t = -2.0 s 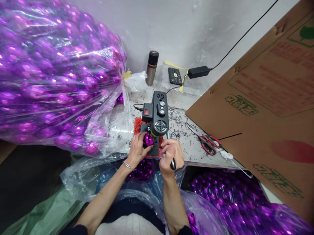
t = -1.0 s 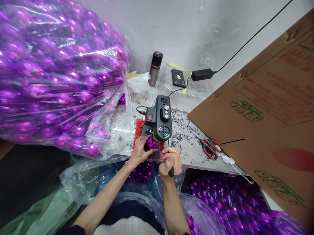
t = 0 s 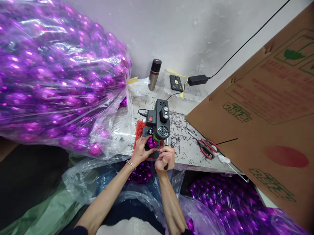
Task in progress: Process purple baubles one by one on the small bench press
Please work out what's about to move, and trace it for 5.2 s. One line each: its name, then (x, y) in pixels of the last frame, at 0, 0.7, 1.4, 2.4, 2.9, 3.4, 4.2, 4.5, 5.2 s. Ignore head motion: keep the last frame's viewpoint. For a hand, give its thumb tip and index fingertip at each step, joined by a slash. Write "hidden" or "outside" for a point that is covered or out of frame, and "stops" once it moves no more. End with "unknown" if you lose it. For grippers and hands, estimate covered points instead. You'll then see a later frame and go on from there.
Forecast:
black press lever handle: (166, 166) (173, 165) (172, 165) (178, 163) (177, 164) (176, 165) (169, 166) (169, 166) (176, 165)
shiny purple bauble: (153, 143) (151, 161) hidden hidden hidden hidden hidden hidden hidden
shiny purple bauble: hidden hidden hidden (143, 141) (150, 143) (153, 142) (153, 143) (153, 142) (146, 157)
left hand: (155, 147)/(152, 137) (120, 126)/(121, 119) (123, 102)/(119, 100) (147, 145)/(143, 136) (152, 148)/(152, 137) (155, 148)/(151, 137) (155, 148)/(152, 137) (155, 148)/(151, 137) (138, 151)/(141, 145)
right hand: (168, 156)/(158, 158) (173, 151)/(162, 158) (172, 151)/(162, 158) (176, 147)/(165, 155) (175, 148)/(164, 155) (174, 149)/(164, 156) (169, 155)/(160, 157) (168, 155)/(160, 157) (176, 147)/(166, 156)

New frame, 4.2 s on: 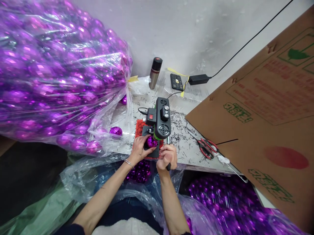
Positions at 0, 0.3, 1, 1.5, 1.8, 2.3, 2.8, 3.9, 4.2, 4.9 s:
black press lever handle: (168, 166) (168, 166) (176, 164) (175, 164) (180, 160) (177, 163) (169, 166) (165, 166) (180, 160) (172, 165)
shiny purple bauble: (152, 142) (152, 141) (145, 156) hidden hidden hidden hidden hidden hidden hidden
shiny purple bauble: (116, 133) (116, 133) (116, 133) (122, 125) (144, 139) (151, 140) (152, 142) (152, 143) (149, 146) hidden
left hand: (154, 147)/(151, 136) (154, 147)/(151, 136) (137, 150)/(141, 144) (127, 131)/(125, 119) (147, 143)/(144, 133) (153, 146)/(150, 135) (154, 148)/(150, 137) (154, 148)/(151, 137) (150, 151)/(149, 140) (113, 123)/(106, 109)
right hand: (168, 154)/(159, 156) (168, 154)/(159, 156) (176, 147)/(165, 155) (175, 147)/(164, 156) (177, 142)/(167, 153) (175, 146)/(165, 154) (170, 152)/(159, 155) (168, 156)/(158, 157) (177, 145)/(166, 153) (172, 151)/(162, 157)

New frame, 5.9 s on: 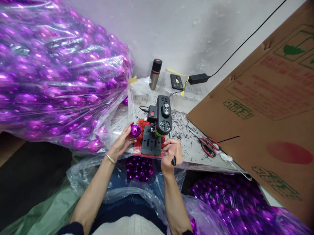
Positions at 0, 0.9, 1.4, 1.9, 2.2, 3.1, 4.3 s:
shiny purple bauble: (135, 131) (148, 138) (152, 140) (154, 140) (153, 140) (154, 140) hidden
left hand: (133, 128)/(134, 123) (153, 142)/(147, 134) (155, 146)/(152, 136) (157, 145)/(153, 134) stops
right hand: (173, 145)/(163, 152) (174, 145)/(164, 152) (173, 145)/(163, 152) (174, 145)/(164, 151) (170, 149)/(161, 153) (170, 151)/(161, 153) (171, 146)/(163, 152)

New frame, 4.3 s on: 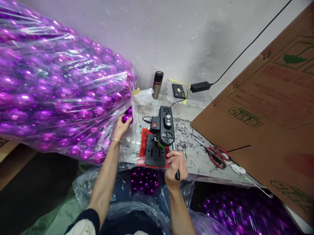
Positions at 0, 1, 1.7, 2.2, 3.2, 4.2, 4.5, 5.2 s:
shiny purple bauble: hidden (156, 150) (158, 151) (158, 151) (151, 163) hidden hidden hidden
shiny purple bauble: (130, 111) (130, 111) (130, 111) (130, 111) (130, 111) (128, 111) (133, 137) (146, 147)

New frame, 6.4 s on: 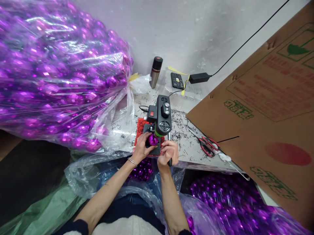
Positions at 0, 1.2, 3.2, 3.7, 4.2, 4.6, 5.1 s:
black press lever handle: (170, 161) (175, 159) (169, 160) (169, 161) (175, 159) (181, 156) (178, 158)
shiny purple bauble: hidden hidden hidden (124, 112) (128, 123) (147, 139) (153, 138)
right hand: (169, 149)/(161, 152) (173, 145)/(163, 151) (169, 148)/(160, 152) (170, 149)/(160, 152) (174, 145)/(164, 151) (178, 138)/(167, 148) (175, 142)/(165, 149)

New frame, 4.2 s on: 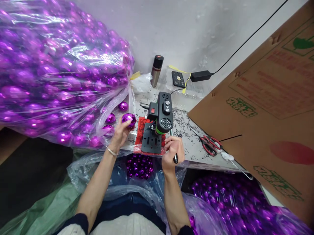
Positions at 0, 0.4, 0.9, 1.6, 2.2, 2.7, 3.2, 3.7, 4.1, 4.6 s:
black press lever handle: (176, 157) (181, 154) (179, 156) (171, 160) (170, 160) (167, 160) (171, 159) (170, 158) (173, 157) (176, 156)
shiny purple bauble: (129, 121) (147, 137) (153, 136) (154, 137) (154, 137) (154, 138) (151, 153) hidden hidden hidden
shiny purple bauble: (110, 119) (110, 119) (110, 119) (110, 119) (110, 119) (110, 119) (110, 119) (114, 114) (136, 130) (148, 135)
left hand: (130, 120)/(129, 114) (151, 141)/(146, 132) (156, 142)/(153, 131) (157, 143)/(152, 133) (157, 143)/(153, 133) (156, 142)/(153, 132) (139, 138)/(138, 127) (121, 117)/(113, 110) (140, 130)/(137, 123) (151, 138)/(146, 131)
right hand: (175, 143)/(164, 149) (178, 136)/(168, 146) (176, 140)/(166, 147) (171, 148)/(161, 150) (171, 149)/(161, 151) (168, 149)/(160, 152) (171, 145)/(162, 152) (169, 145)/(161, 151) (172, 144)/(163, 151) (174, 142)/(164, 149)

